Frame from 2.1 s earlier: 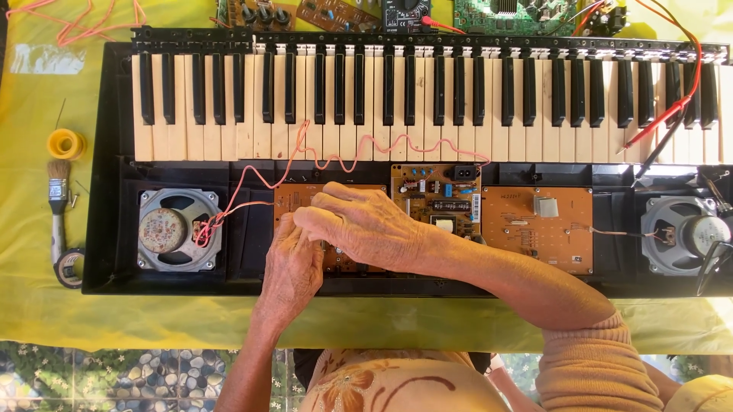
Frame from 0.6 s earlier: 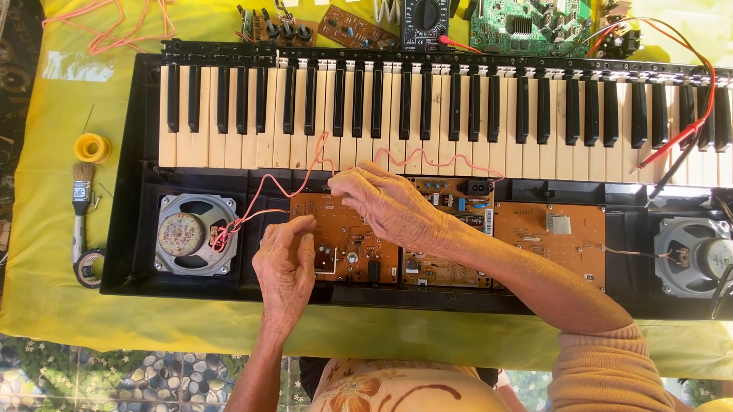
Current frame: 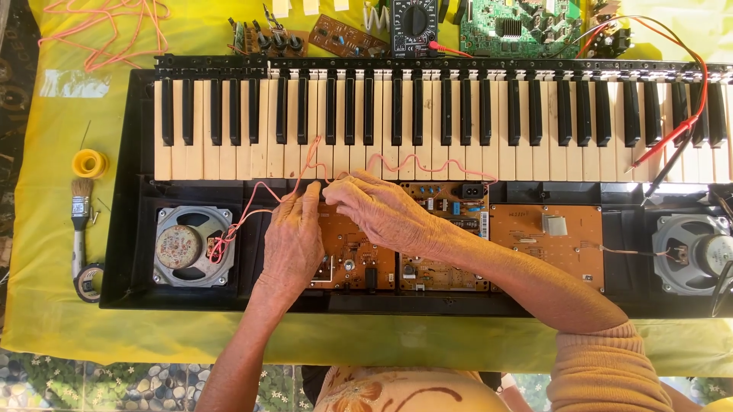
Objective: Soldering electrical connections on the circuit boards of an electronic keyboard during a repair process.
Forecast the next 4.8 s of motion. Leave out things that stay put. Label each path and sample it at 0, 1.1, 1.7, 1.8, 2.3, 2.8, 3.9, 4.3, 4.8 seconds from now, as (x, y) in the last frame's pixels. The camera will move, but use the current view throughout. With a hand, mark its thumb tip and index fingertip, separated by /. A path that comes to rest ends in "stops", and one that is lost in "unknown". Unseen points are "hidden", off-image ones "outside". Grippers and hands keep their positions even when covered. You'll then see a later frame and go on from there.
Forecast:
left hand: (313, 216)/(316, 183) (308, 216)/(316, 183) (303, 213)/(313, 183) (302, 214)/(314, 183) (307, 214)/(318, 185) (307, 206)/(313, 187) (303, 205)/(311, 192) stops
right hand: (331, 206)/(331, 199) (336, 205)/(329, 200) (339, 205)/(329, 201) (339, 207)/(332, 203) (335, 206)/(331, 200) (338, 205)/(332, 201) (341, 210)/(333, 209) (346, 212)/(337, 210) (337, 208)/(327, 206)

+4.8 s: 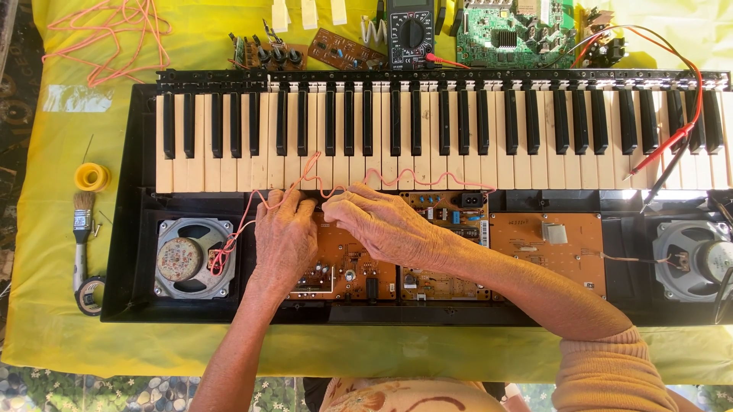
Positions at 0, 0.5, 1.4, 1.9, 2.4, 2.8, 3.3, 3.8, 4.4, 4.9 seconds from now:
small clear-handled screwdriver: hidden hidden hidden hidden (476, 247) (464, 250) (446, 251) (473, 250) (453, 249) (458, 245)
left hand: (306, 217)/(311, 208) (304, 215)/(310, 203) (342, 257)/(342, 257) (351, 277)/(360, 269) (371, 297)/(367, 286) (371, 325)/(354, 299) (364, 330)/(347, 320) (350, 320)/(351, 320) stops
right hand: (337, 219)/(327, 217) (340, 220)/(326, 217) (398, 261)/(377, 268) (361, 266)/(363, 269) (377, 281)/(381, 277) (376, 290)/(383, 283) (364, 289)/(366, 281) (389, 291)/(391, 284) (392, 289)/(399, 297) (394, 283)/(405, 295)

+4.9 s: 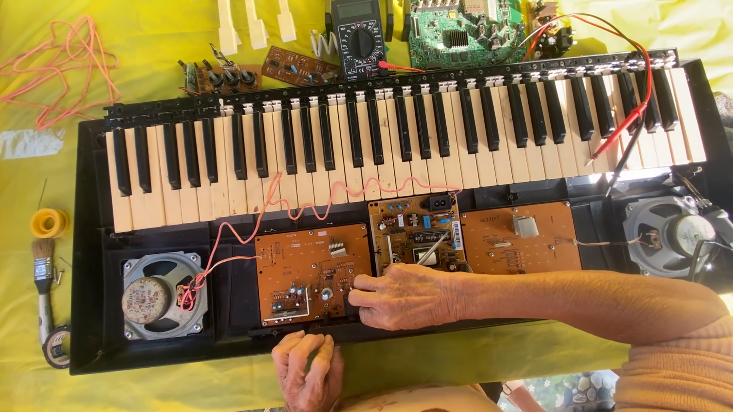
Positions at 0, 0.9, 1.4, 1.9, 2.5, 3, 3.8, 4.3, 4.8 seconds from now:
small clear-handled screwdriver: (431, 251) (438, 262) (430, 250) (404, 248) (407, 243) (410, 242) (413, 249) (420, 251) (412, 248)
left hand: (333, 339)/(332, 341) (346, 323)/(348, 314) (343, 317)/(341, 308) (345, 321)/(342, 311) (343, 326)/(342, 313) (349, 334)/(344, 319) (354, 340)/(351, 329) stops
right hand: (370, 297)/(382, 307) (346, 320)/(342, 315) (362, 306)/(363, 306) (360, 313)/(376, 313) (360, 312)/(370, 308) (360, 303)/(367, 303) (364, 309)/(374, 311) (373, 299)/(373, 304) (360, 306)/(374, 311)

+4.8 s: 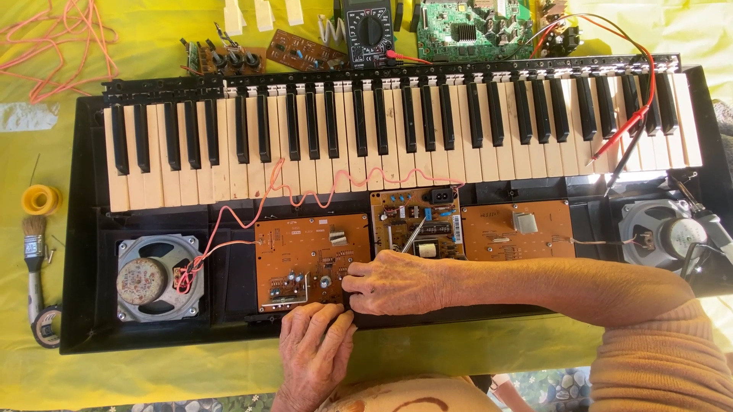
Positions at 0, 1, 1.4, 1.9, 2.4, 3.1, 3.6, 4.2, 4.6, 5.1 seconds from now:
small clear-handled screwdriver: (412, 238) (425, 233) (428, 239) (440, 260) (381, 286) (377, 278) (432, 234) (371, 277) (396, 267) (339, 256)
left hand: (353, 323)/(349, 313) (359, 314)/(357, 310) (351, 314)/(350, 309) (355, 317)/(352, 308) (351, 306)/(346, 299) (360, 291)/(350, 295) (351, 308)/(345, 301) (355, 299)/(342, 291) (353, 317)/(355, 307) (357, 296)/(357, 288)
right hand: (359, 293)/(372, 298) (350, 307)/(365, 305) (351, 309)/(351, 304) (353, 304)/(360, 305) (348, 304)/(359, 301) (356, 290)/(364, 291) (372, 300)/(375, 286) (351, 294)/(355, 294) (363, 273)/(364, 280) (370, 279)/(345, 245)

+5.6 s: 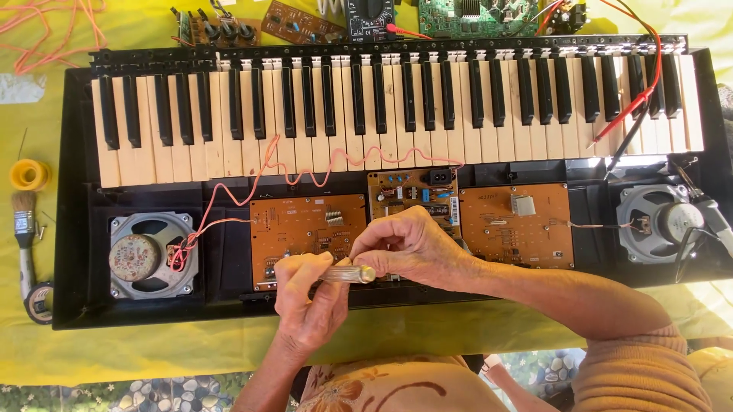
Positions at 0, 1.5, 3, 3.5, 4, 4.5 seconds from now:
small clear-handled screwdriver: (344, 274) (292, 272) (302, 262) (306, 262) (425, 278) (416, 290)
left hand: (344, 266)/(333, 266) (309, 282)/(306, 269) (315, 273)/(314, 261) (323, 276)/(320, 262) (358, 281)/(359, 260) (369, 305)/(362, 281)
right hand: (354, 263)/(352, 263) (356, 280)/(369, 282) (358, 270)/(360, 272) (354, 270)/(347, 252) (409, 292)/(402, 276) (399, 301)/(398, 290)

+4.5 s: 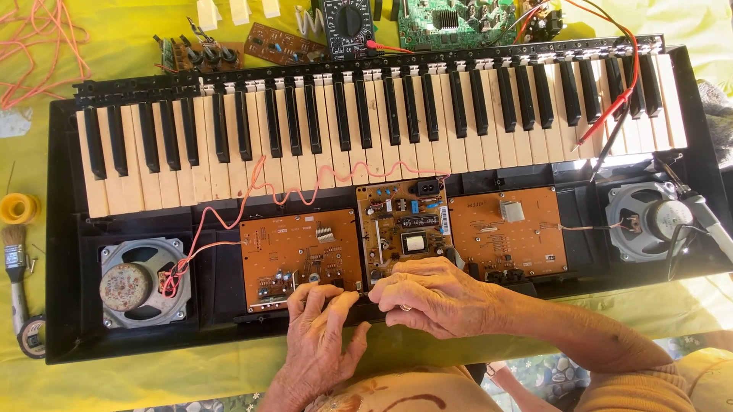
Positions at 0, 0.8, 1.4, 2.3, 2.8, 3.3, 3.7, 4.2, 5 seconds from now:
right hand: (388, 317)/(387, 306) (380, 324)/(382, 314) (387, 311)/(383, 322) (352, 320)/(379, 311) (357, 319)/(359, 331) (338, 329)/(346, 309) (369, 311)/(338, 321) (354, 298)/(336, 307) (348, 318)/(362, 311)

